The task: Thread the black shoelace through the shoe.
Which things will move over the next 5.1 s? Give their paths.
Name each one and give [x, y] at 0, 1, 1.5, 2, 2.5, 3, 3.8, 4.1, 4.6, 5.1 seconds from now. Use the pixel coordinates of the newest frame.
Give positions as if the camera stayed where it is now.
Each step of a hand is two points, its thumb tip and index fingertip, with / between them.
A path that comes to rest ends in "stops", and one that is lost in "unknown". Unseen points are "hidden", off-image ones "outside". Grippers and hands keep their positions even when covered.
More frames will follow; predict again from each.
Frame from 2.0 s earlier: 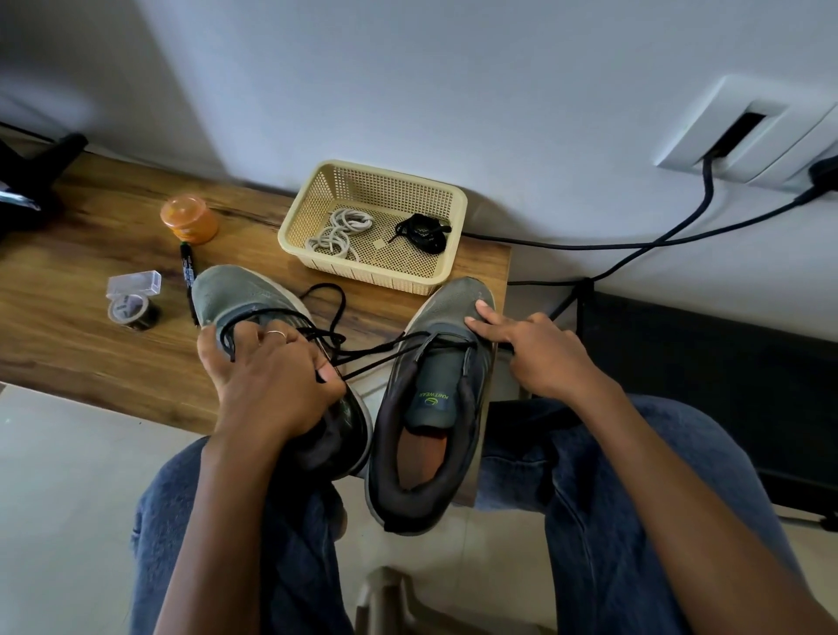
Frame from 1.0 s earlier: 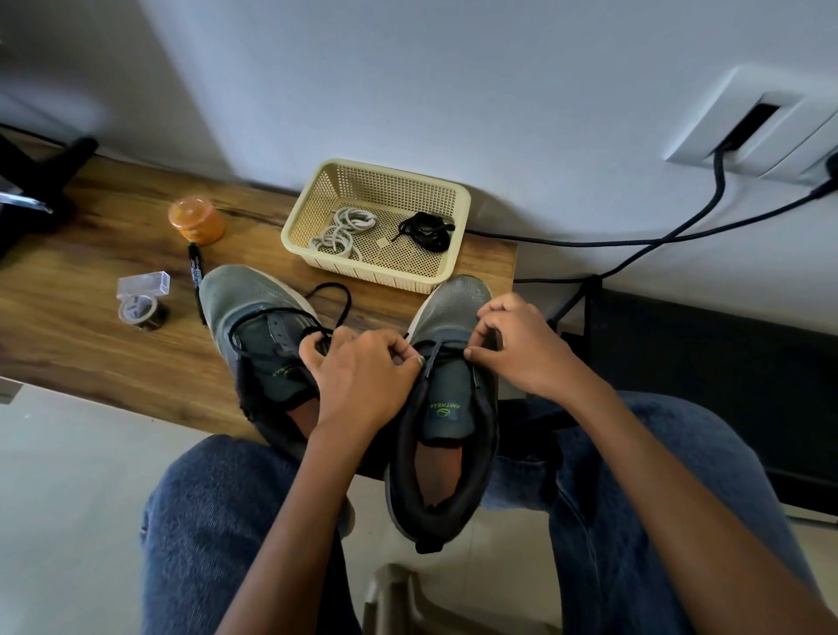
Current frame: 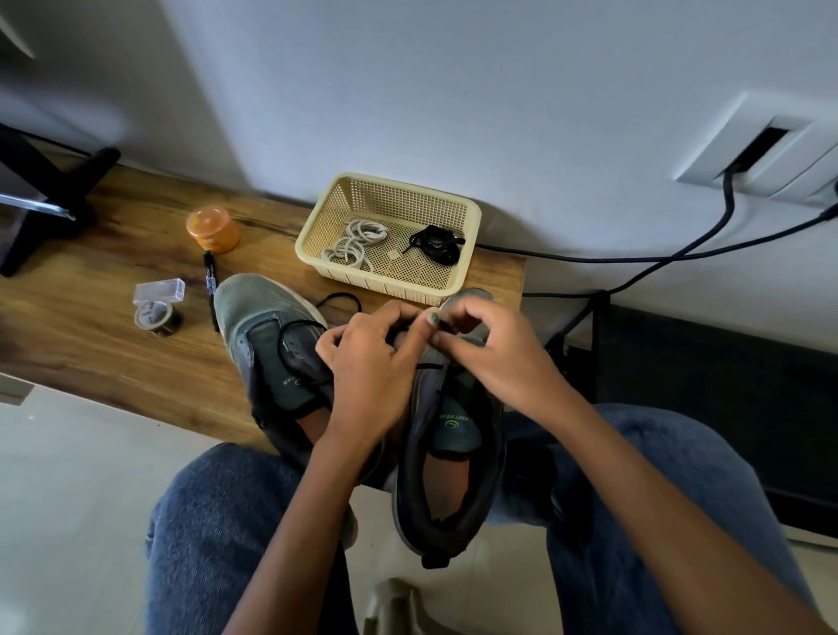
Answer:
grey sneaker with black lace: [453, 419] [464, 393] [464, 393] [464, 393] [464, 393] [464, 393] [482, 393] [484, 395] stops
black shoelace: [433, 335] [412, 262] [438, 303] [455, 270] [422, 321] [447, 326] [487, 311] stops
left hand: [436, 300]/[437, 316] [326, 271]/[339, 284] [421, 304]/[421, 305] [362, 280]/[367, 281] [271, 262]/[285, 273] [406, 270]/[403, 268] [493, 340]/[486, 338] [499, 344]/[496, 344] [500, 350]/[494, 351] [494, 349]/[490, 353]
right hand: [428, 333]/[430, 327] [486, 269]/[463, 282] [451, 301]/[445, 299] [556, 262]/[538, 257] [534, 298]/[517, 272] [509, 312]/[501, 306] [510, 367]/[512, 357] [519, 369]/[510, 357] stops

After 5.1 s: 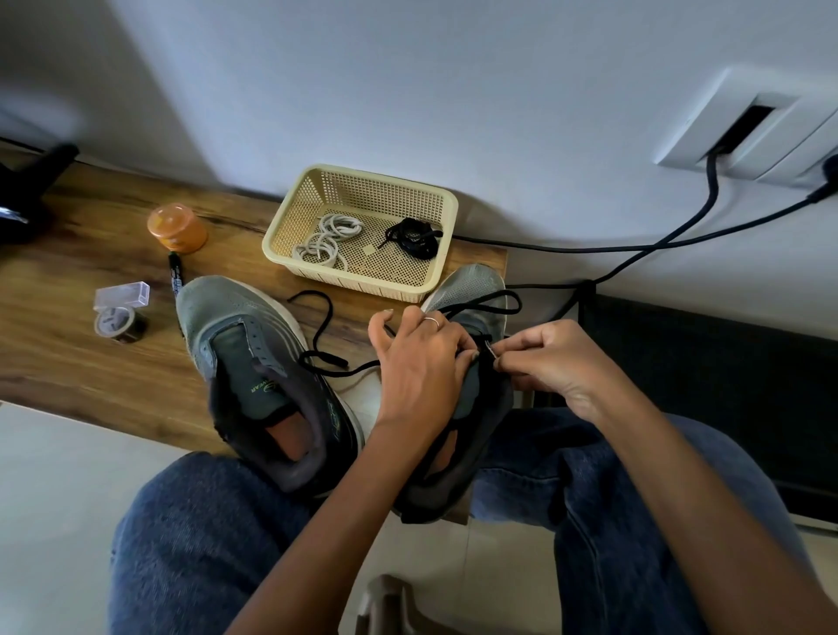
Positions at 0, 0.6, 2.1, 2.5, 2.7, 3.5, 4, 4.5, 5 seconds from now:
black shoelace: [465, 309] [462, 308] [467, 307] [491, 311] [503, 331] [481, 326] [490, 318] [467, 333] [474, 339]
left hand: [472, 348]/[468, 352] [467, 344]/[467, 353] [474, 349]/[463, 340] [476, 354]/[463, 340] [475, 352]/[459, 324] [457, 336]/[421, 303] [463, 341]/[429, 306] stops
right hand: [498, 367]/[488, 353] [486, 359]/[476, 352] [521, 312]/[507, 320] [712, 248]/[706, 239] [602, 253]/[592, 245] [510, 305]/[511, 305] [670, 242]/[655, 243] [484, 354]/[489, 352] [508, 371]/[523, 375]

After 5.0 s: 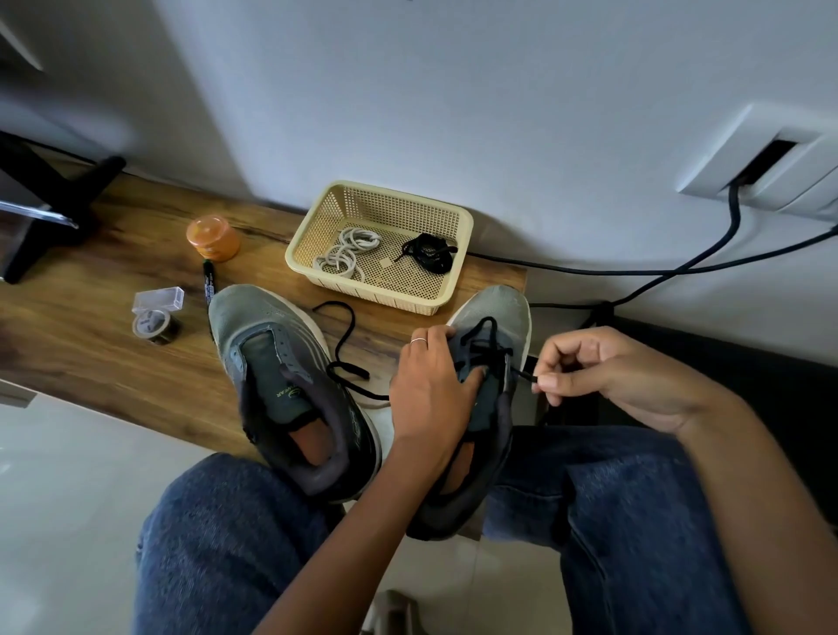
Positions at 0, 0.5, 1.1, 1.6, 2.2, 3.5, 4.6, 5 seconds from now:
grey sneaker with black lace: [479, 411] [478, 408] [480, 412] [481, 413] [472, 417] [464, 419] [463, 424] [464, 427]
black shoelace: [495, 355] [505, 363] [493, 355] [494, 356] [346, 363] [346, 363] [483, 364] [480, 365]
left hand: [483, 360]/[451, 325] [475, 356]/[446, 324] [482, 359]/[484, 346] [481, 361]/[473, 345] [495, 361]/[490, 358] [450, 365]/[435, 371] [480, 366]/[472, 358] [474, 367]/[466, 367]
right hand: [527, 387]/[542, 392] [590, 369]/[592, 386] [508, 370]/[516, 379] [515, 373]/[525, 384] [505, 370]/[509, 372] [495, 365]/[500, 378] [495, 373]/[500, 376] [494, 373]/[497, 374]

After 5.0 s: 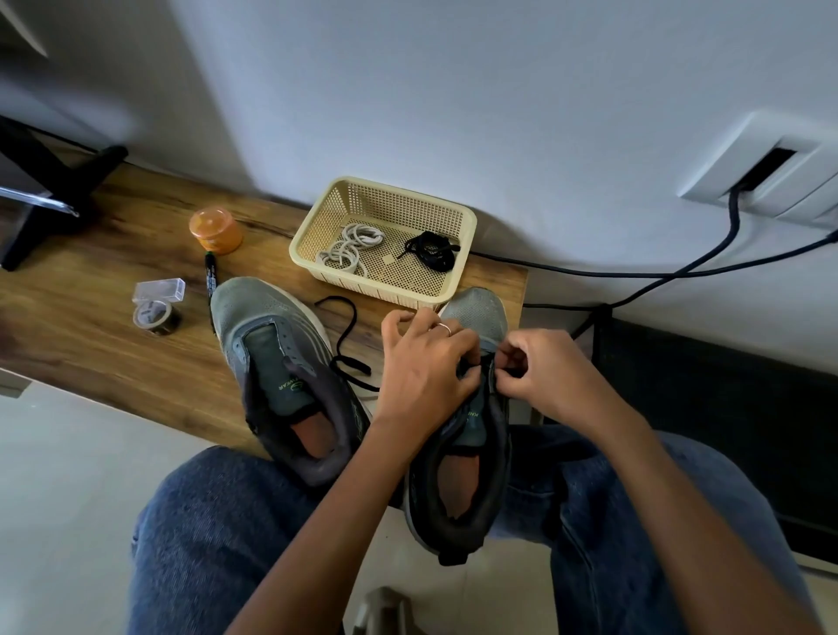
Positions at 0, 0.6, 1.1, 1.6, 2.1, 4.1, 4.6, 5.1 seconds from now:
black shoelace: [482, 363] [488, 364] [479, 357] [475, 357] [472, 358] hidden [473, 324] [476, 339]
left hand: [477, 364]/[468, 364] [487, 369]/[476, 367] [489, 361]/[474, 343] [457, 358]/[450, 354] [454, 354]/[446, 361] unknown

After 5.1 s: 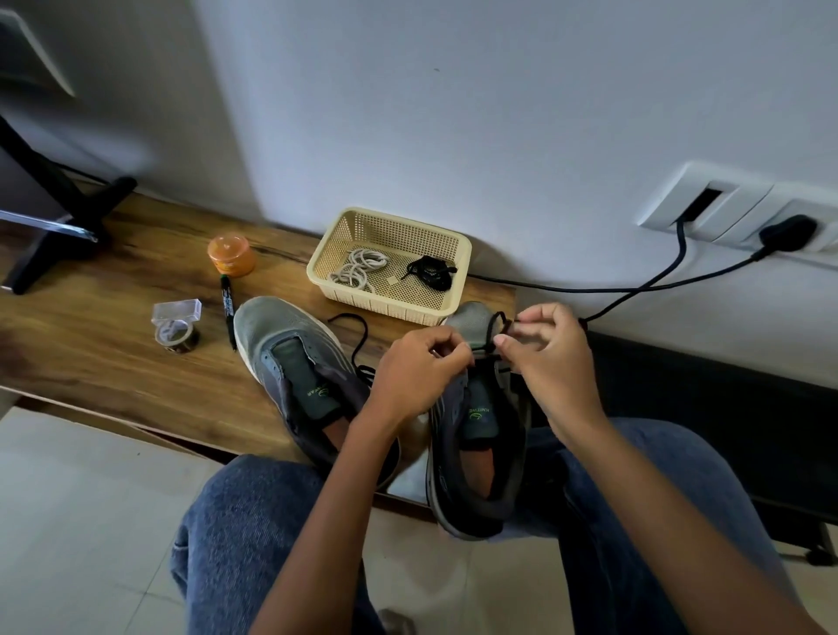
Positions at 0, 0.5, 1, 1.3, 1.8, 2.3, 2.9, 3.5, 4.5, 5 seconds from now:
black shoelace: [490, 340] [479, 344] [478, 348] [475, 349] [490, 345] [445, 369] [440, 368] [445, 369] [395, 374] [430, 368]
left hand: [469, 346]/[472, 364] [468, 348]/[445, 368] [477, 406]/[451, 390] [443, 374]/[456, 379] [452, 376]/[453, 384] [417, 356]/[418, 365] [413, 315]/[409, 304] [424, 342]/[420, 349] [250, 323]/[227, 306] [428, 355]/[428, 362]
right hand: [497, 334]/[518, 319] [480, 363]/[475, 359] [477, 382]/[474, 380] [467, 384]/[468, 384] [466, 386]/[474, 371] [500, 401]/[502, 368] [501, 400]/[510, 370] [506, 397]/[511, 395] [497, 396]/[509, 385] [443, 360]/[433, 349]

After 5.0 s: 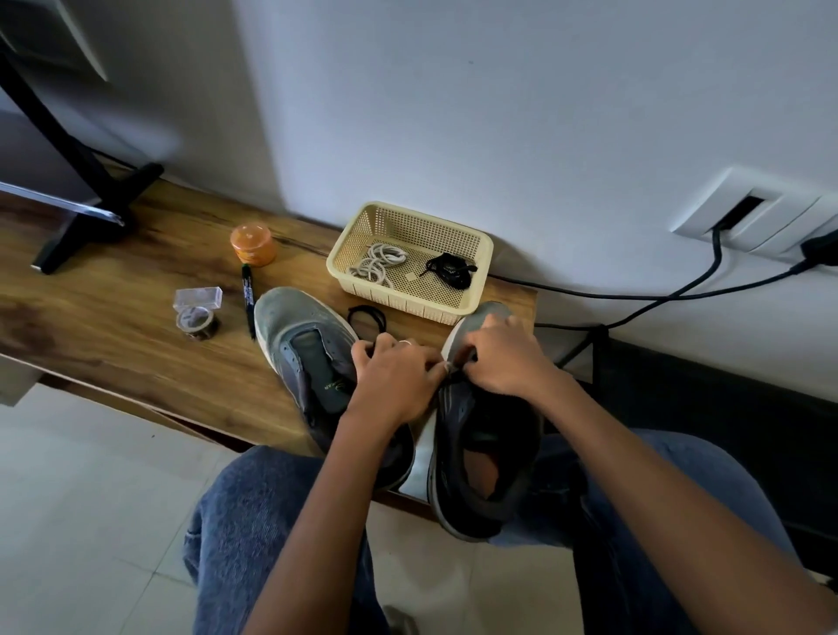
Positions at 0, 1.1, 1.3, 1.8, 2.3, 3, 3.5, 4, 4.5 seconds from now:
black shoelace: [448, 368] [412, 340] [451, 364] [509, 334] [515, 357] [447, 375] [510, 375] [518, 380] [521, 383]
left hand: [447, 354]/[446, 361] [324, 270]/[345, 264] [451, 303]/[466, 292] [496, 363]/[500, 376] [494, 301]/[505, 298] [348, 283]/[378, 274] [507, 371]/[505, 369] [516, 370]/[513, 372] [518, 376]/[514, 375]
right hand: [462, 360]/[452, 349] [497, 395]/[477, 366] [487, 320]/[472, 329] [542, 229]/[528, 234] [520, 274]/[508, 277] [505, 392]/[515, 375] [530, 394]/[538, 383] [531, 395]/[547, 385] [528, 395]/[537, 390]

